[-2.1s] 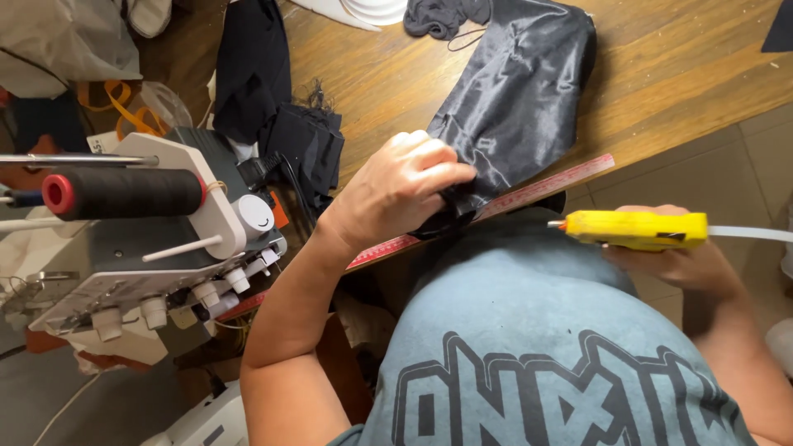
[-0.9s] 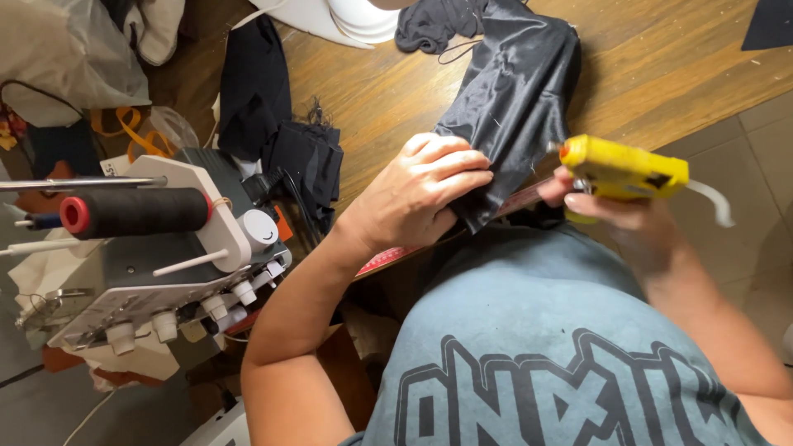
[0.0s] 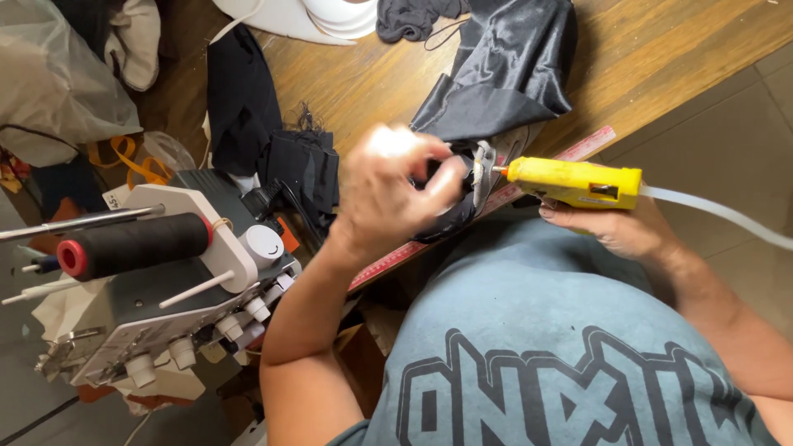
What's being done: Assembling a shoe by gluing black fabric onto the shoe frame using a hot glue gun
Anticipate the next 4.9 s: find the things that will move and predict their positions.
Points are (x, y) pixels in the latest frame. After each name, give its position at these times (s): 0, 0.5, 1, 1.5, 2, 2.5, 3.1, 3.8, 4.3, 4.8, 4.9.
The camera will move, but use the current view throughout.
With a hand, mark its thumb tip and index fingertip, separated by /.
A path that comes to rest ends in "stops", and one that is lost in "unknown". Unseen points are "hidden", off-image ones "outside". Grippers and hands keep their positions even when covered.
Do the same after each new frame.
yellow hot glue gun: (576, 182) (565, 176) (555, 177) (557, 180) (589, 187) (720, 171) (702, 190) (693, 184) (704, 182) (699, 174) (702, 157)
left hand: (458, 160)/(444, 158) (476, 191)/(470, 178) (467, 197)/(471, 176) (467, 200)/(471, 177) (453, 115)/(426, 115) (472, 173)/(475, 167) (455, 183)/(482, 178) (462, 178)/(461, 185) (442, 198)/(471, 176) (457, 212)/(474, 176) (467, 230)/(473, 178)
right hand: (549, 220)/(545, 191) (543, 214)/(539, 184) (537, 215)/(534, 183) (538, 216)/(534, 183) (562, 213)/(564, 186) (663, 186)/(666, 184) (646, 205)/(649, 179) (639, 203)/(641, 176) (648, 203)/(650, 183) (646, 193)/(652, 190) (650, 176)/(650, 176)

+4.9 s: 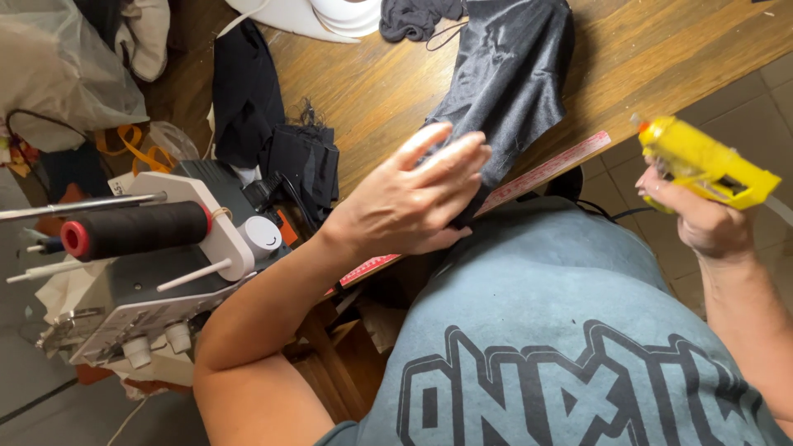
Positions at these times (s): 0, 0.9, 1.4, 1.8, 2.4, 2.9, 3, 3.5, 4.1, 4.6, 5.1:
yellow hot glue gun: (706, 161) outside outside outside stops
sneaker covered in black satin fabric: (498, 105) (488, 114) (478, 117) (479, 144) (484, 165) (477, 176) (476, 179) (474, 185) (480, 188) (487, 186) (486, 185)
left hand: (467, 226)/(474, 174) (484, 209)/(423, 180) (423, 203)/(403, 213) (415, 252)/(405, 244) (490, 172)/(434, 114) (521, 189)/(513, 186) (521, 195)/(521, 188) (536, 175)/(537, 142) (525, 135)/(539, 122) (518, 148)/(530, 136) (528, 132)/(511, 147)
right hand: (653, 179)/(653, 179) (693, 38)/outside (701, 42)/outside (629, 92)/(645, 30) (587, 145)/(606, 78) (580, 133)/(584, 108) (576, 136)/(580, 106) (568, 132)/(569, 117) (580, 138)/(587, 99) (578, 125)/(580, 118) (572, 120)/(579, 117)

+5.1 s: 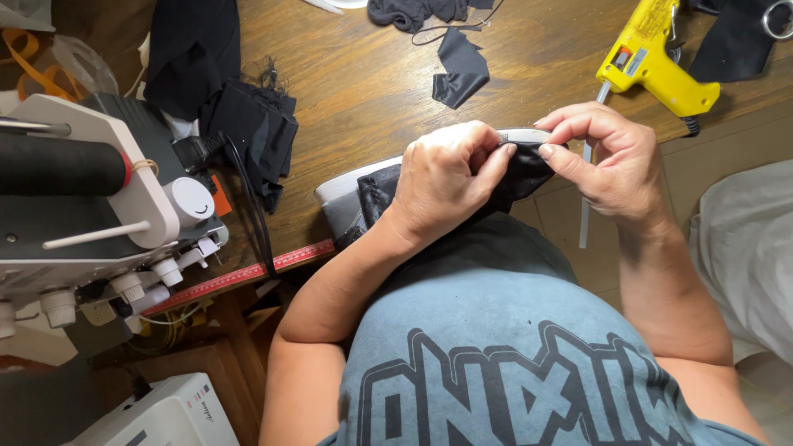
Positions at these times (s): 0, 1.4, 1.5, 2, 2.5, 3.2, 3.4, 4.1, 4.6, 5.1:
yellow hot glue gun: (649, 56) (618, 163) (601, 155) (585, 153) (617, 154) (650, 156) (669, 153) (635, 49) (629, 68) (631, 62)
sneaker covered in black satin fabric: (456, 192) (434, 181) (432, 181) (433, 183) (432, 184) (438, 184) (443, 192) (457, 192) stops
left hand: (507, 149)/(488, 160) (517, 204)/(519, 203) (518, 203)/(520, 201) (517, 205)/(521, 204) (515, 202)/(518, 201) (507, 194)/(517, 191) (506, 170)/(505, 171) (501, 143)/(485, 160) (495, 141)/(483, 153) (493, 140)/(482, 151)
right hand: (544, 147)/(551, 145) (604, 202)/(628, 182) (592, 198)/(607, 167) (578, 194)/(596, 161) (607, 196)/(621, 170) (636, 200)/(642, 162) (654, 190)/(668, 160) (634, 88)/(676, 37) (624, 112)/(675, 75) (552, 140)/(573, 137)

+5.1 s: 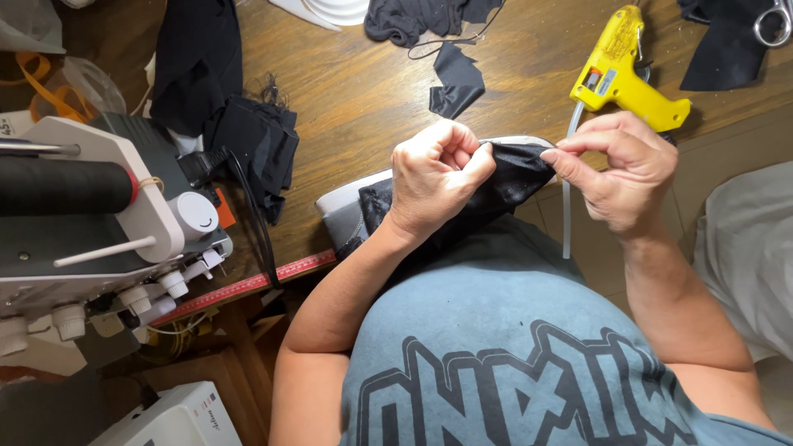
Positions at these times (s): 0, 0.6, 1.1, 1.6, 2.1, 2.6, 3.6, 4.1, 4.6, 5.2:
sneaker covered in black satin fabric: (452, 198) (450, 196) (451, 191) (444, 188) (440, 189) (439, 192) (433, 196) (428, 188) (420, 153) (395, 129)
left hand: (486, 149)/(475, 159) (486, 146)/(476, 158) (484, 141)/(474, 153) (505, 133)/(527, 149) (484, 158)/(492, 152) (492, 156)/(484, 154) (441, 170)/(423, 176) (434, 154)/(417, 151) (409, 91)/(389, 82) (339, 101)/(326, 73)
right hand: (544, 147)/(565, 144) (538, 159)/(558, 155) (542, 150)/(557, 141) (549, 150)/(553, 142) (538, 197)/(548, 161) (509, 208)/(515, 163) (493, 179)/(496, 153) (469, 134)/(482, 137) (445, 195)/(455, 94) (435, 219)/(451, 133)

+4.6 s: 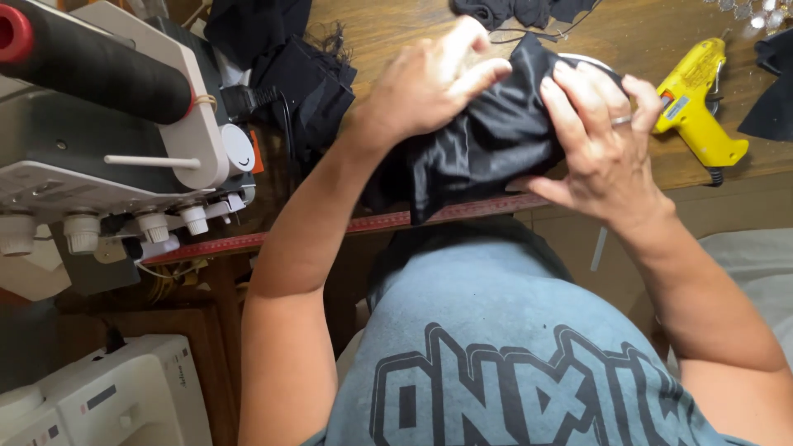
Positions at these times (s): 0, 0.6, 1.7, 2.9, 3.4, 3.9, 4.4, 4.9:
sneaker covered in black satin fabric: (496, 136) (473, 108) (474, 109) (473, 123) (472, 120) (470, 115) (463, 116) (460, 120)
left hand: (506, 71)/(480, 59) (428, 66)/(419, 35) (402, 78)/(392, 57) (471, 72)/(440, 11) (470, 63)/outside (493, 28)/(493, 2) (480, 59)/(484, 13) (478, 66)/(466, 36)
right hand: (511, 184)/(549, 85) (486, 207)/(524, 125) (505, 10)/(517, 8) (477, 77)/(487, 70) (480, 68)/(491, 66) (510, 55)/(523, 57) (507, 43)/(516, 50) (499, 144)/(511, 113)

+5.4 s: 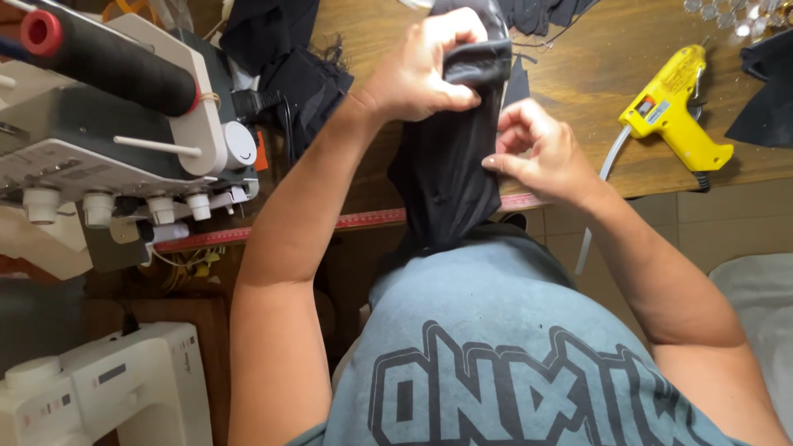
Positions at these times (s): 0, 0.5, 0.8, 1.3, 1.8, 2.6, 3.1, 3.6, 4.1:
yellow hot glue gun: (674, 107) (681, 91) (668, 111) (559, 104) (559, 111) (635, 98) (637, 111) stops
sneaker covered in black satin fabric: (452, 136) (467, 140) (473, 132) (466, 138) (464, 136) (462, 131) (460, 134) stops
left hand: (470, 97)/(474, 58) (495, 76)/(482, 85) (467, 106)/(450, 130) (464, 94)/(455, 118) (466, 85)/(454, 113) (503, 78)/(484, 46) (497, 82)/(474, 52) (493, 64)/(484, 38) (461, 88)/(504, 73)
right hand: (489, 159)/(504, 131) (676, 147)/(714, 94) (635, 128)/(662, 114) (529, 133)/(535, 114) (531, 138)/(538, 124) (619, 140)/(692, 70) (492, 162)/(511, 104) (478, 153)/(495, 101) (469, 127)/(513, 113)

